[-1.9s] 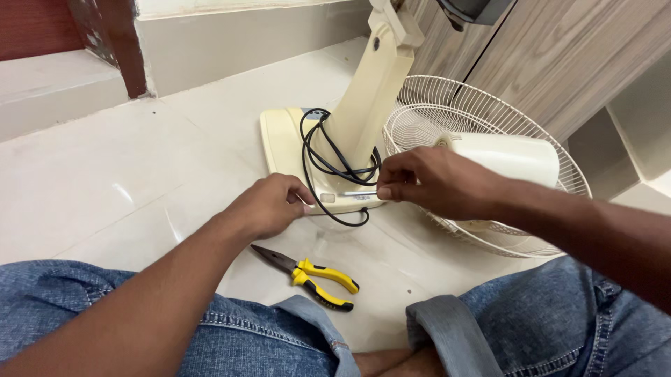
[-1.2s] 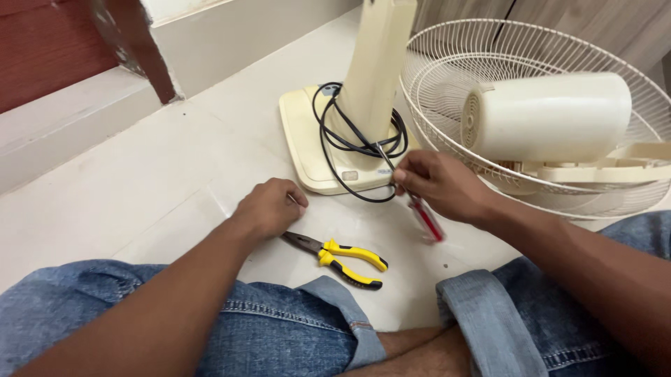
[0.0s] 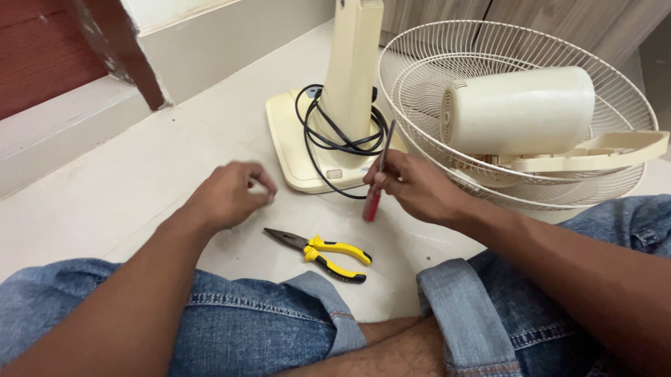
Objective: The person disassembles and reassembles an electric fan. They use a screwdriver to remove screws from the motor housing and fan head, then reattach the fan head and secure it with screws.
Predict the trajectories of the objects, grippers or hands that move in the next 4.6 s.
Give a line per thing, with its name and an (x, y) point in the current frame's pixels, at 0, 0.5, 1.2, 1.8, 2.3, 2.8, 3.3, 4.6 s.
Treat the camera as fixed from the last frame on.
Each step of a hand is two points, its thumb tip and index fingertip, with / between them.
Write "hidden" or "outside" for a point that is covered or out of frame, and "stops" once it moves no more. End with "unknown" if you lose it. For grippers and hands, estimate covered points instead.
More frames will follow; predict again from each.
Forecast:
red-handled screwdriver: (379, 175) (360, 175) (359, 184) (353, 193) (377, 192) (435, 167) (453, 167) (525, 116)
small metal screw: (272, 195) (288, 189) (313, 179) (319, 181) (343, 137) (454, 94) (484, 101) (580, 8)
white plastic motor cover: (518, 111) (518, 111) (518, 111) (518, 111) (518, 111) (518, 111) (527, 111) (534, 58)
left hand: (270, 202)/(270, 195) (317, 176)/(318, 173) (310, 179)/(314, 180) (318, 172)/(319, 188) (294, 150)/(311, 181) (357, 190)/(346, 159) (462, 136)/(473, 76) (506, 122)/(443, 64)
right hand: (373, 176)/(369, 178) (366, 183)/(355, 170) (369, 190)/(361, 179) (362, 191)/(373, 206) (367, 180)/(373, 191) (439, 158)/(429, 164) (457, 150)/(445, 159) (535, 86)/(515, 102)

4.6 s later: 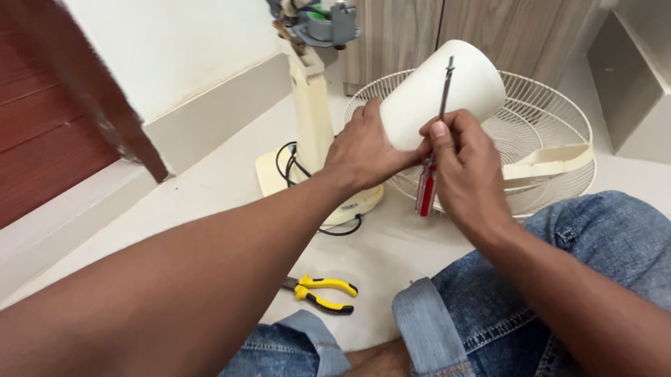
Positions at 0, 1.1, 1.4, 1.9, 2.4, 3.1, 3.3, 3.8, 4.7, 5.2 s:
red-handled screwdriver: (435, 147) (361, 152) (414, 110) (441, 44) (422, 20) (415, 18) (411, 20) (399, 24) (401, 35) (375, 31)
small metal screw: (451, 62) outside outside outside outside outside outside outside hidden hidden
white plastic motor cover: (440, 96) (249, 94) (281, 68) (311, 20) outside outside outside outside outside outside
cream fan stand with motor and black cord: (315, 147) (315, 147) (315, 147) (315, 147) (315, 147) (315, 147) (315, 147) (315, 147) (329, 169) (300, 156)
left hand: (429, 151)/(376, 108) (265, 123)/(271, 156) (255, 66)/(260, 124) outside/(303, 71) outside/(270, 63) outside/(253, 44) outside/(262, 35) outside/(256, 37) (257, 44)/(321, 60) outside
right hand: (434, 123)/(426, 136) (362, 90)/(338, 118) (418, 34)/(387, 68) outside outside outside outside outside outside outside

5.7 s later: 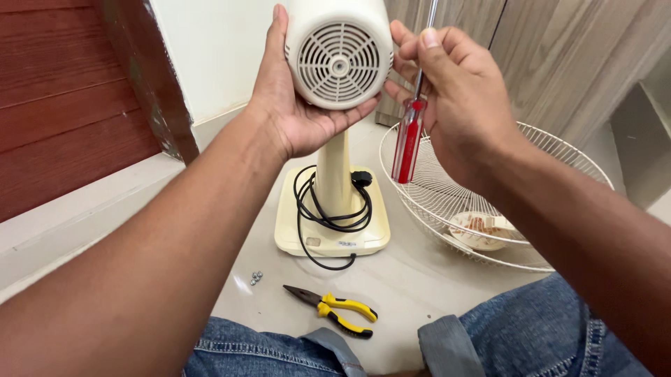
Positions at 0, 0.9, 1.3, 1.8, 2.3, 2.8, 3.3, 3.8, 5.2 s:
red-handled screwdriver: (417, 94) (437, 170) (420, 207) (401, 222) (382, 218) (374, 204) (368, 186) (365, 179) (361, 134)
small metal screw: hidden (427, 51) (406, 89) (378, 111) (364, 108) (353, 106) (347, 97) (343, 91) (344, 83)
white plastic motor cover: (338, 47) (341, 54) (339, 54) (338, 56) (334, 56) (336, 57) (336, 60) (335, 61) (325, 57)
cream fan stand with motor and black cord: (333, 183) (331, 211) stops
left hand: (271, 8)/(356, 39) (282, 35)/(343, 51) (278, 45)/(337, 57) (277, 47)/(336, 62) (278, 49)/(335, 57) (277, 48)/(342, 62) (276, 47)/(357, 69) (275, 42)/(365, 79) (330, 100)/(352, 106)
right hand: (430, 33)/(409, 53) (434, 122)/(407, 141) (415, 162)/(390, 172) (391, 188)/(367, 180) (374, 181)/(351, 173) (369, 163)/(350, 168) (365, 143)/(340, 153) (362, 134)/(336, 146) (357, 89)/(342, 108)

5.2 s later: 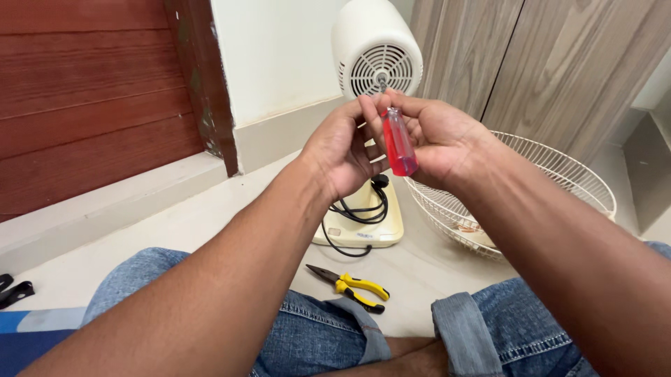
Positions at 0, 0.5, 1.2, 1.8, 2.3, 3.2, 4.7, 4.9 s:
red-handled screwdriver: (393, 120) (402, 125) (387, 141) (393, 133) stops
left hand: (371, 92)/(388, 98) (382, 94)/(396, 99) (382, 112)/(422, 131) (390, 91)/(427, 134) (378, 103)/(404, 136) (399, 108)/(408, 148) (409, 91)/(407, 123) (402, 88)/(413, 123)
right hand: (392, 84)/(379, 99) (421, 130)/(389, 136) (412, 145)/(382, 151) (417, 134)/(390, 142) (423, 125)/(384, 135) (422, 130)/(383, 148) (430, 132)/(396, 149) (414, 128)/(384, 152)

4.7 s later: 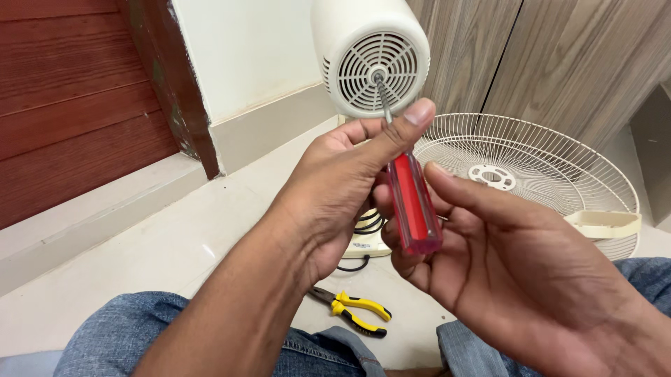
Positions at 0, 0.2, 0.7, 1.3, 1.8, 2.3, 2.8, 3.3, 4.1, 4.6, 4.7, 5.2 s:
red-handled screwdriver: (399, 159) (403, 161) (404, 164) (402, 160) (407, 157) (410, 155) stops
left hand: (419, 109)/(414, 140) (410, 104)/(422, 139) (381, 142)/(431, 164) (368, 124)/(419, 161) (390, 126)/(419, 153) (383, 122)/(424, 152) (391, 122)/(411, 157) (379, 128)/(438, 136) (372, 104)/(440, 128) (388, 119)/(425, 151) (391, 115)/(414, 157) (384, 129)/(429, 147)
right hand: (448, 163)/(402, 183) (427, 159)/(386, 187) (441, 172)/(388, 185) (433, 154)/(393, 176) (440, 154)/(385, 173) (443, 151)/(399, 161) (447, 151)/(388, 175) (449, 155)/(396, 165) (448, 151)/(394, 163) (456, 139)/(399, 165) (455, 135)/(399, 165) (445, 155)/(395, 163)

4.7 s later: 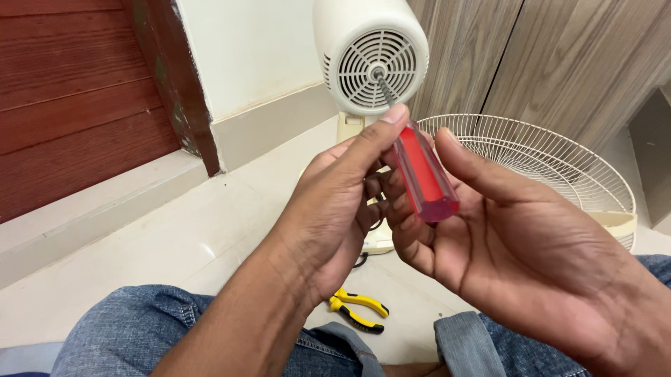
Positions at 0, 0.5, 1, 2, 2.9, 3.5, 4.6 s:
left hand: (388, 108)/(411, 151) (381, 123)/(425, 141) (377, 111)/(425, 143) (376, 134)/(429, 146) (394, 119)/(400, 162) (399, 119)/(398, 165) (376, 124)/(432, 141)
right hand: (450, 128)/(396, 158) (441, 148)/(392, 156) (439, 143)/(392, 158) (445, 162)/(396, 165) (440, 141)/(383, 174) (443, 140)/(388, 171) (440, 161)/(392, 166)

